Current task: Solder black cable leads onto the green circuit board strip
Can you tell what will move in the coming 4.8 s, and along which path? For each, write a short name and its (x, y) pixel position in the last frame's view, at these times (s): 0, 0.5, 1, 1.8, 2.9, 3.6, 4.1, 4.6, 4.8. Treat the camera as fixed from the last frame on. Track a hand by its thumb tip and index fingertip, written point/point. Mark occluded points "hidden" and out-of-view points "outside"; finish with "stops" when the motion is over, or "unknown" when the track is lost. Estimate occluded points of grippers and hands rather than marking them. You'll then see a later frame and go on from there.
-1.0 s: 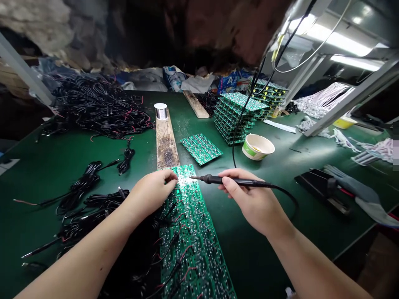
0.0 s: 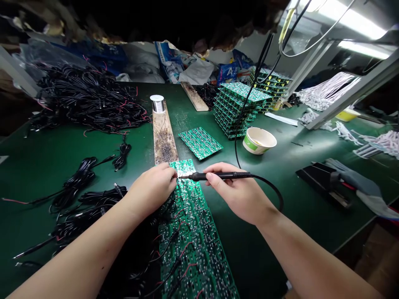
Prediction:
black soldering iron: (217, 176) (213, 162) (190, 150) (212, 163) (215, 161) (189, 146) (211, 161) (234, 184) (234, 186)
small coiled black cable: (122, 155) (122, 155) (122, 155) (122, 155) (122, 155) (122, 155) (122, 155) (132, 167) (136, 172)
coiled black cable: (157, 216) (157, 214) (154, 213) (151, 215) (153, 215) (151, 214) (133, 214) stops
left hand: (174, 178)/(174, 182) (174, 178)/(172, 184) (172, 179)/(178, 183) (172, 175)/(170, 182) (171, 177)/(169, 182) (172, 175)/(172, 180) (158, 167)/(155, 167) unknown
right hand: (207, 175)/(203, 177) (205, 163)/(200, 164) (180, 149)/(177, 151) (202, 162)/(200, 164) (205, 160)/(202, 162) (182, 145)/(181, 147) (204, 158)/(203, 156) (228, 182)/(223, 173) (228, 183)/(224, 174)

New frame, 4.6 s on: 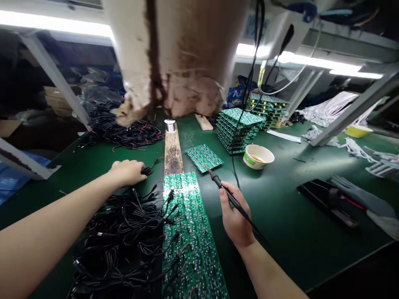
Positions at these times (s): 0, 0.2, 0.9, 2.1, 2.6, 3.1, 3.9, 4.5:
black soldering iron: (228, 194) (228, 195) (226, 193) (220, 184) (212, 183) (210, 182) (212, 180) (211, 176)
small coiled black cable: (147, 176) (150, 181) (163, 198) (163, 204) (163, 204) stops
right hand: (223, 191)/(220, 184) (223, 192)/(220, 184) (222, 191)/(217, 186) (212, 183)/(208, 182) (205, 181)/(202, 182) (203, 180)/(200, 181) (204, 178)/(202, 179) (205, 175)/(203, 176)

